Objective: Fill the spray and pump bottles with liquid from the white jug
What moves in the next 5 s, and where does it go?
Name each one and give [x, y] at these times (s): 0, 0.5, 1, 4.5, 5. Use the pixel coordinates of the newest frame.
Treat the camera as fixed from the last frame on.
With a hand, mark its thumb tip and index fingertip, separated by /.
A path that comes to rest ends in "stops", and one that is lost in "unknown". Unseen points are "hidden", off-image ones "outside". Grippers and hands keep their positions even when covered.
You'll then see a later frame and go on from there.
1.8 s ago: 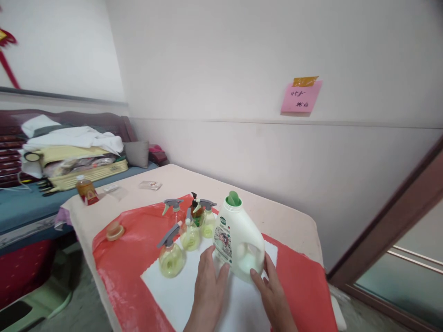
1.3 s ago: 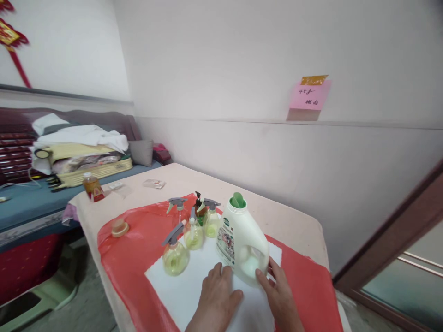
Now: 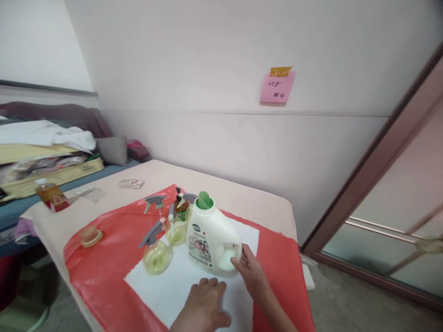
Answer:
left hand: [226, 327]/[227, 297] [224, 318]/[225, 292] [225, 323]/[227, 294] [192, 249]/[202, 291] [146, 245]/[146, 257]
right hand: [233, 256]/[232, 248] [254, 252]/[256, 242] [251, 263]/[249, 261] unknown

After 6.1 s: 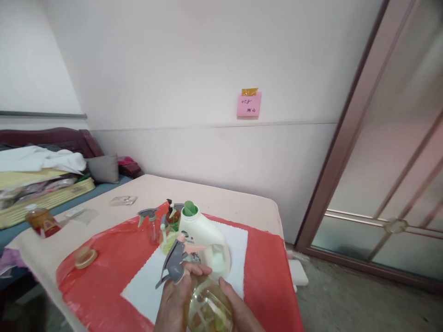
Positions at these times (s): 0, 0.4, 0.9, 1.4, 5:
white jug with green spout: [204, 239] [204, 239] [204, 239] [204, 239] [252, 256]
round yellow spray bottle: [209, 306] [205, 292] [198, 304] [193, 293] [186, 293]
grey and pink spray head with tube: [174, 262] [162, 262] [168, 266] [85, 282] [122, 260]
left hand: [189, 273]/[198, 274] [183, 259]/[187, 257] [185, 261]/[189, 260] [104, 263]/[119, 262] [135, 250]/[143, 256]
right hand: [220, 276]/[198, 277] [203, 305]/[208, 276] [204, 326]/[205, 271] [196, 316]/[203, 271] [244, 264]/[230, 240]

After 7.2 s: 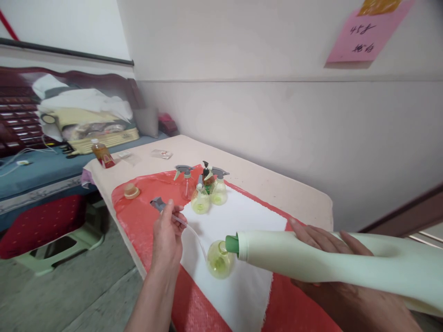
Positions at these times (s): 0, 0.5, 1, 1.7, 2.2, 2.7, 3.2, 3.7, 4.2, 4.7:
white jug with green spout: [341, 263] [340, 263] [341, 263] [344, 264] [348, 265] stops
right hand: [306, 258]/[287, 228] [306, 257]/[289, 230] [307, 258]/[289, 230] [308, 258]/[290, 230] [305, 259]/[293, 231] [310, 259]/[293, 232] [309, 259]/[294, 231] [314, 258]/[293, 231] [316, 260]/[292, 234] [317, 263]/[294, 238]

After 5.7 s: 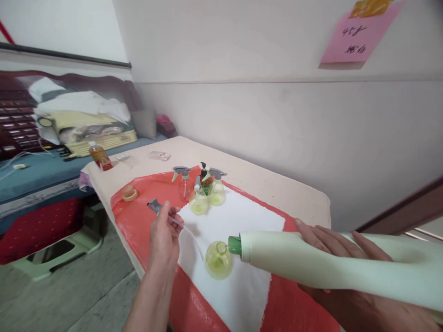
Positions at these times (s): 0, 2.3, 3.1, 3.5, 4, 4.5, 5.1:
white jug with green spout: [346, 266] [305, 244] [253, 220] stops
round yellow spray bottle: [219, 260] [219, 260] [219, 260] [221, 255] [223, 249] [232, 248] [234, 254]
grey and pink spray head with tube: [156, 207] [156, 208] [177, 209] [198, 205] [194, 208] [180, 207] [194, 212]
left hand: [167, 202]/[174, 209] [167, 201]/[176, 209] [194, 212]/[201, 213] [213, 216]/[214, 215] [205, 213]/[211, 210] [198, 215]/[202, 212] [207, 217]/[214, 215]
right hand: [321, 267]/[292, 242] [287, 241]/[304, 206] [254, 239]/[262, 228] unknown

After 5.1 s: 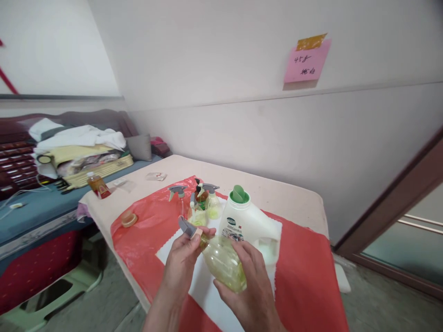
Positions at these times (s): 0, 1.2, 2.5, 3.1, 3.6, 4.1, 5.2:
round yellow spray bottle: [224, 263] [220, 276] [210, 276] [266, 284] [302, 222] [293, 224] [293, 224]
grey and pink spray head with tube: [188, 229] [193, 228] [181, 230] [244, 236] [309, 201] [300, 205] [300, 205]
round yellow spray bottle with grey trigger: [197, 216] [197, 216] [197, 216] [197, 216] [197, 216] [197, 216] [194, 240]
left hand: [200, 232]/[207, 230] [203, 232]/[209, 234] [197, 233]/[204, 237] [240, 269]/[227, 237] [221, 235]/[216, 229] [211, 231]/[208, 227] [184, 217]/[183, 223]
right hand: [227, 275]/[231, 243] [233, 253]/[225, 254] [225, 265]/[206, 259] [262, 310]/[254, 251] [301, 216]/[305, 212] [316, 224]/[324, 221] [262, 260]/[259, 261]

